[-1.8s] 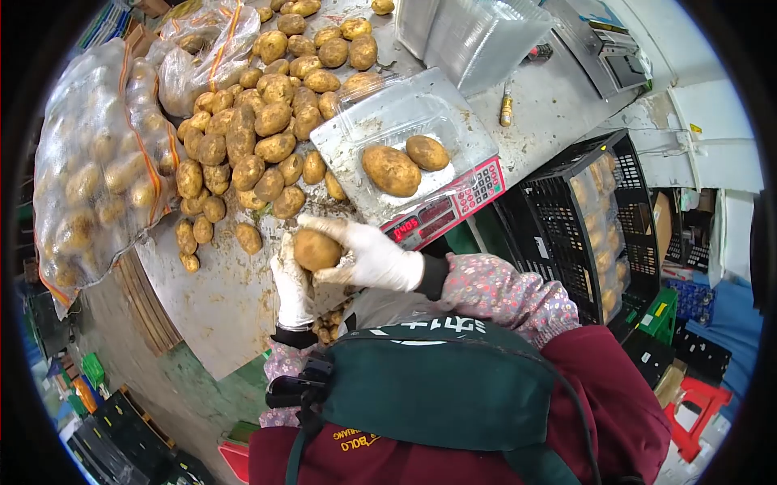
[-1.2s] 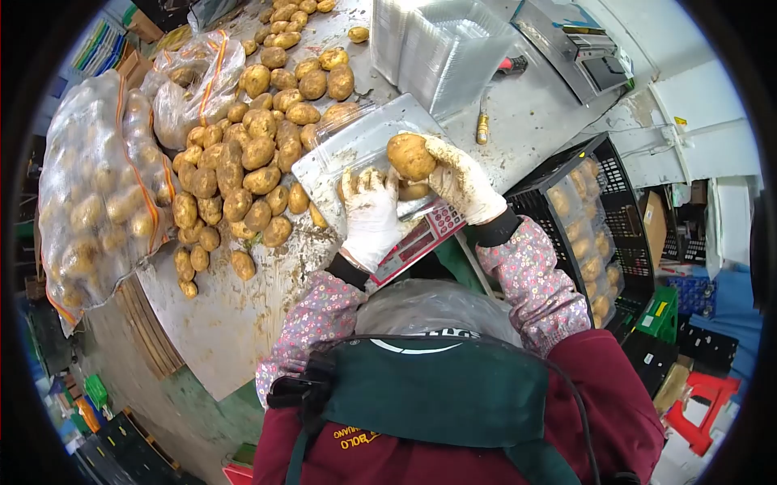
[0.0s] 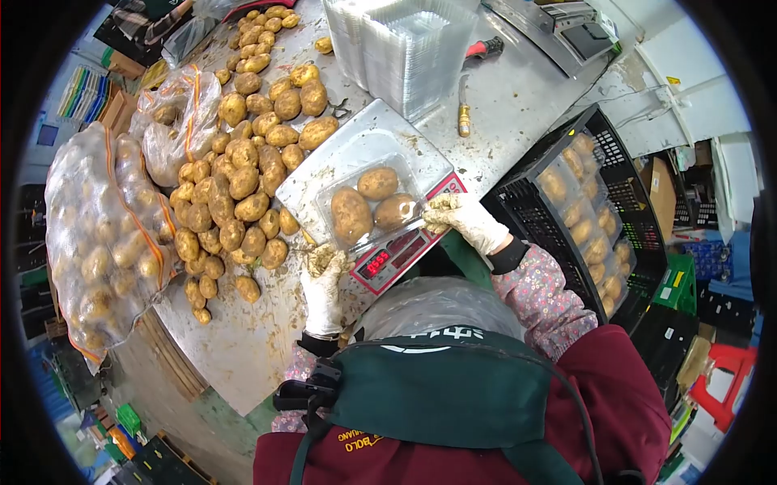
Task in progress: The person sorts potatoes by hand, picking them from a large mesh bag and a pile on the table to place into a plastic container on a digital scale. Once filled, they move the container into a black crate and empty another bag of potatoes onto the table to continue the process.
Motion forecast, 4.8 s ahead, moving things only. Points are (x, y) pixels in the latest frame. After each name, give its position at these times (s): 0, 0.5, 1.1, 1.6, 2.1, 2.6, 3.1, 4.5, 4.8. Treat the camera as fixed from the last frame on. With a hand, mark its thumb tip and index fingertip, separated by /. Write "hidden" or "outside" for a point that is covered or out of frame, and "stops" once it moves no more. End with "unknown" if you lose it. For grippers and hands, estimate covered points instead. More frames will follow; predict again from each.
clear plastic clamshell container: (370, 204) (368, 202) (377, 229) (605, 196) (598, 189) hidden hidden hidden hidden
clear plastic clamshell container: hidden hidden hidden hidden (403, 27) (375, 168) stops
large oval potato: (351, 215) (347, 210) (363, 212) (619, 180) hidden hidden hidden hidden hidden
small oval potato: (395, 212) (391, 211) (385, 254) (592, 210) hidden hidden hidden hidden hidden
rounded potato: (378, 183) (376, 180) (403, 230) (613, 214) hidden hidden hidden hidden hidden
large oval potato: hidden hidden hidden hidden hidden hidden hidden (252, 266) (277, 235)
round brown potato: hidden hidden hidden hidden hidden hidden hidden (247, 319) (260, 299)
left hand: (336, 254)/(333, 245) (300, 264)/(308, 257) (341, 256)/(339, 235) (450, 34)/(450, 8) (421, 17)/(417, 21) (415, 221)/(411, 204) (261, 250)/(237, 220) (217, 326)/(229, 288) (232, 301)/(239, 286)
right hand: (429, 214)/(423, 213) (427, 155)/(425, 161) (398, 220)/(398, 225) (622, 222)/(613, 211) (611, 205)/(601, 203) (622, 159)/(623, 161) (548, 104)/(547, 89) (250, 253)/(237, 264) (274, 215)/(253, 230)

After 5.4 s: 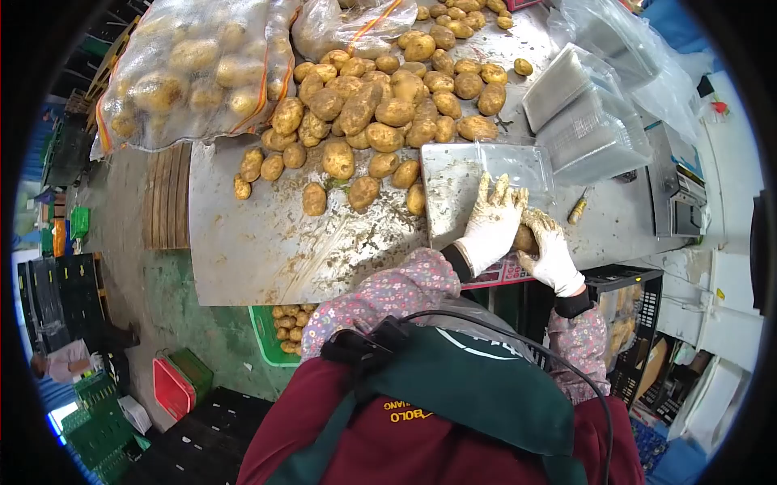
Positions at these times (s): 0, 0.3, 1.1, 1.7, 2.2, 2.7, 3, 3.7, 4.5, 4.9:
round brown potato: (451, 221) (497, 222) (497, 222) (497, 222) (497, 222) (497, 222) (497, 222) (497, 222) (503, 210) (503, 207)
medium brown potato: (363, 193) (362, 193) (422, 225) (530, 209) stops
small oblong potato: (314, 199) (314, 199) (314, 199) (314, 199) (314, 199) (314, 199) (315, 198) (418, 229) (511, 245) (494, 238)
left hand: (516, 217)/(522, 190) (408, 189)/(396, 166) (408, 213)/(411, 214) (399, 190)/(399, 174) (433, 176)/(434, 162) (378, 222)/(382, 217) (331, 206)/(316, 192) (409, 198)/(424, 208) (498, 234)/(517, 194) (485, 186)/(475, 153)
right hand: (525, 248)/(526, 216) (553, 226)/(555, 212) (428, 247)/(431, 196) (577, 218)/(578, 207) (592, 239)/(594, 231) (594, 246)/(589, 240) (589, 241)/(586, 234) (452, 258)/(458, 211) (523, 267)/(530, 226) (524, 243)/(524, 226)

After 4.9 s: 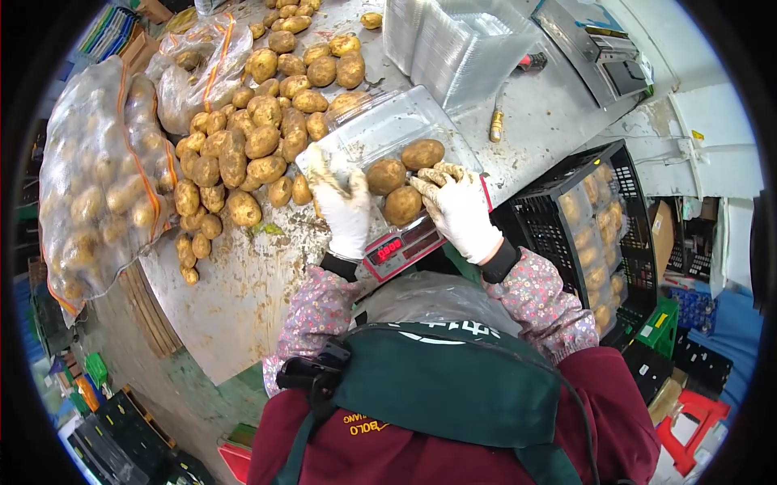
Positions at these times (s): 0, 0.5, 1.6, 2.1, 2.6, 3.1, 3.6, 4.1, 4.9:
clear plastic clamshell container: (398, 160) (414, 181) (576, 219) (624, 260) hidden hidden hidden hidden hidden
clear plastic clamshell container: hidden hidden hidden hidden (471, 36) (393, 161) (386, 155) stops
large oval potato: (442, 183) (441, 180) (565, 244) hidden hidden hidden hidden hidden hidden
round brown potato: (385, 176) (387, 175) (570, 191) hidden hidden hidden hidden hidden hidden
medium brown potato: (422, 154) (422, 155) (585, 193) hidden hidden hidden hidden hidden hidden
large golden potato: (244, 209) (244, 209) (244, 209) (244, 209) (244, 209) (244, 209) (244, 209) (240, 215) (235, 247)
left hand: (352, 168)/(320, 146) (384, 229)/(366, 211) (588, 140)/(579, 119) (493, 27)/(485, 27) (497, 96)/(495, 73) (416, 233)/(410, 219) (192, 256)/(173, 257) (233, 261)/(211, 250) (209, 257)/(202, 255)
right hand: (428, 198)/(417, 181) (484, 182)/(475, 176) (602, 245)/(600, 224) (633, 272)/(630, 267) (641, 254)/(637, 259) (601, 137)/(600, 128) (301, 229)/(290, 216) (244, 232)/(218, 209) (215, 223)/(203, 254)

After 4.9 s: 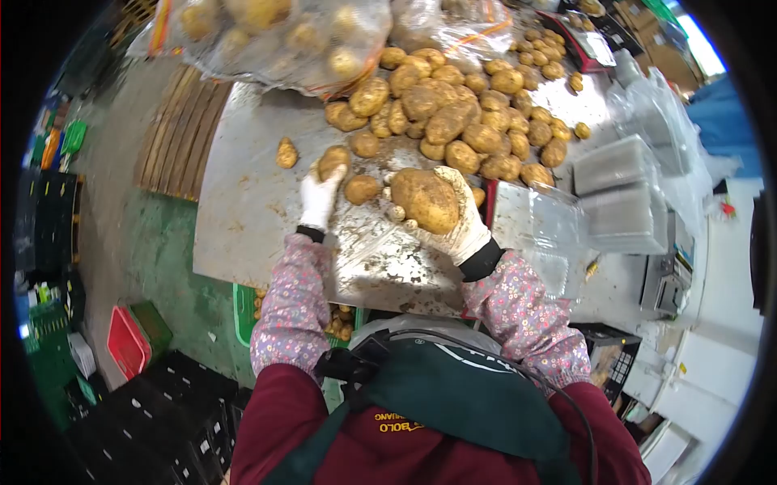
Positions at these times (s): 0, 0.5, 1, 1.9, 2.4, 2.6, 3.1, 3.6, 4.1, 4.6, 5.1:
large golden potato: (425, 200) (499, 241) (551, 256) (545, 268) stops
oblong potato: (334, 162) (389, 210) (367, 253) hidden hidden hidden hidden hidden hidden hidden hidden
small knobbly potato: (287, 153) (287, 153) (287, 153) (288, 152) (304, 175) (311, 198) (310, 250) (374, 286) (405, 268) (438, 275) (452, 274)
round golden potato: (362, 189) (362, 189) (362, 189) (355, 180) (363, 193) (366, 200) (377, 218) (413, 249) (507, 268) (542, 277) (553, 287)
round brown potato: (365, 144) (365, 144) (365, 144) (365, 144) (365, 144) (359, 144) (354, 180) (387, 227) (503, 214) (550, 231) (572, 273)
left hand: (342, 166)/(328, 155) (355, 230)/(374, 199) (366, 272)/(355, 228) (299, 159)/(275, 146) (287, 175)/(301, 165) (301, 192)/(306, 182) (298, 223)/(308, 204) (391, 236)/(381, 202) (409, 217)/(424, 216) (452, 228)/(464, 227) (470, 229)/(478, 230)
right hand: (445, 168)/(399, 175) (528, 220)/(491, 197) (540, 256)/(561, 238) (356, 200)/(345, 179) (371, 152)/(376, 132) (362, 160)/(362, 127) (373, 182)/(348, 189) (387, 257)/(395, 202) (531, 228)/(494, 220) (576, 250)/(548, 232) (575, 276)/(603, 270)

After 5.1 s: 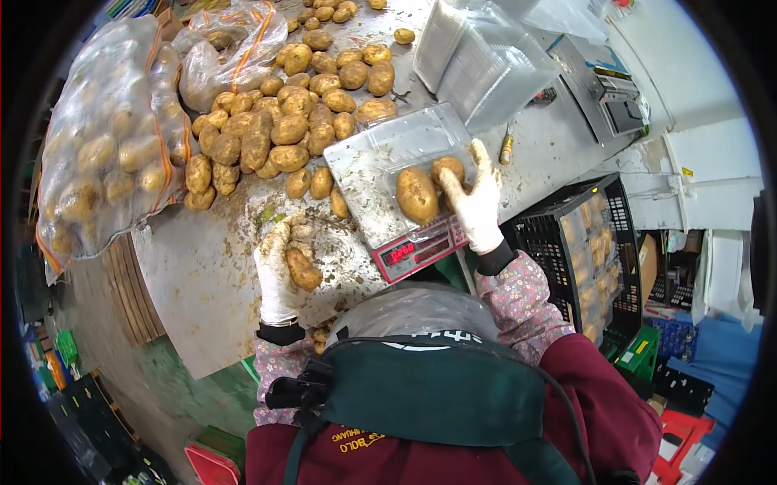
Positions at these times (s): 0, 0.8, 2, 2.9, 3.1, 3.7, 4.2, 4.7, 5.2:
clear plastic clamshell container: (431, 167) (431, 167) (407, 184) (600, 263) (634, 303) hidden hidden hidden hidden
clear plastic clamshell container: hidden hidden hidden hidden hidden (514, 49) (440, 162) (423, 159) (423, 159)
large golden potato: (416, 194) (416, 194) (406, 186) (622, 251) (644, 296) hidden hidden hidden hidden
small knobbly potato: (302, 268) (257, 345) hidden hidden hidden hidden hidden hidden hidden
round golden potato: (419, 205) (463, 201) (449, 199) (597, 277) hidden hidden hidden hidden hidden
round brown potato: (447, 172) (444, 174) (431, 169) (616, 284) hidden hidden hidden hidden hidden
long muddy potato: (256, 141) (256, 141) (256, 141) (256, 141) (256, 141) (256, 141) (256, 141) (256, 136) (248, 196)
left hand: (283, 225)/(299, 217) (260, 344)/(256, 343) (376, 218)/(376, 216) (579, 101)/(583, 80) (533, 72)/(525, 65) (542, 94)/(545, 79) (434, 216)/(427, 196) (271, 139)/(239, 137) (227, 211)/(259, 192)
right hand: (444, 175)/(474, 145) (500, 176)/(502, 163) (465, 213)/(464, 207) (613, 290)/(617, 279) (633, 323)/(635, 317) (631, 309)/(628, 314) (632, 191)/(639, 185) (550, 139)/(546, 123) (347, 179)/(334, 174)

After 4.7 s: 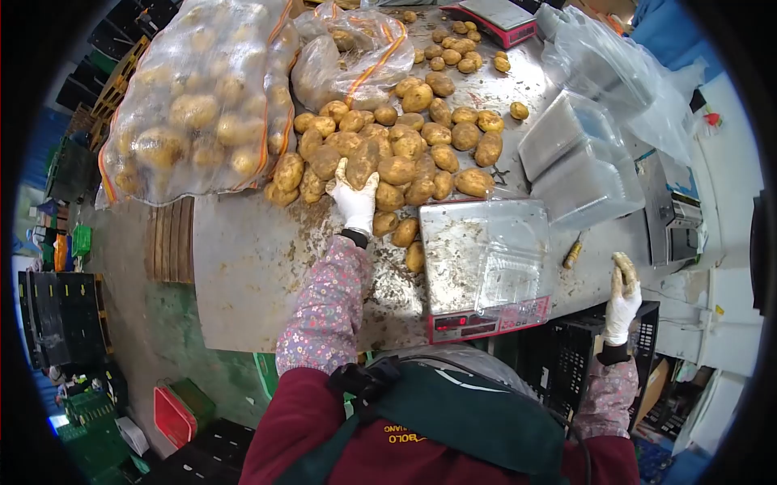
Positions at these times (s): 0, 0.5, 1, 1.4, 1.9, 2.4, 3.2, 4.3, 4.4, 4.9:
long muddy potato: (361, 164) (338, 225) (286, 354) hidden hidden hidden hidden hidden hidden hidden
plump golden potato: hidden hidden (362, 213) (382, 184) (359, 232) (334, 290) (460, 305) (492, 268) stops
round dark potato: hidden hidden hidden (368, 205) (371, 197) (348, 262) (526, 264) (519, 291) stops
small golden potato: (384, 223) (384, 223) (384, 223) (384, 223) (384, 223) (384, 223) (384, 223) (375, 225) (385, 221) (365, 252)
left hand: (376, 174)/(346, 159) (315, 231)/(353, 228) (263, 353)/(283, 344) (282, 334)/(273, 324) (341, 315)/(330, 297) (316, 299)/(338, 269) (469, 324)/(468, 284) (390, 247)/(392, 224) (385, 240)/(387, 214) (340, 254)/(362, 240)
right hand: (616, 272)/(618, 257) (448, 263)/(437, 252) (369, 311)/(361, 308) (394, 218)/(377, 192) (379, 209)/(379, 177) (356, 280)/(348, 242) (542, 255)/(530, 241) (541, 286)/(543, 273) (534, 285)/(535, 273) (467, 282)/(462, 271)

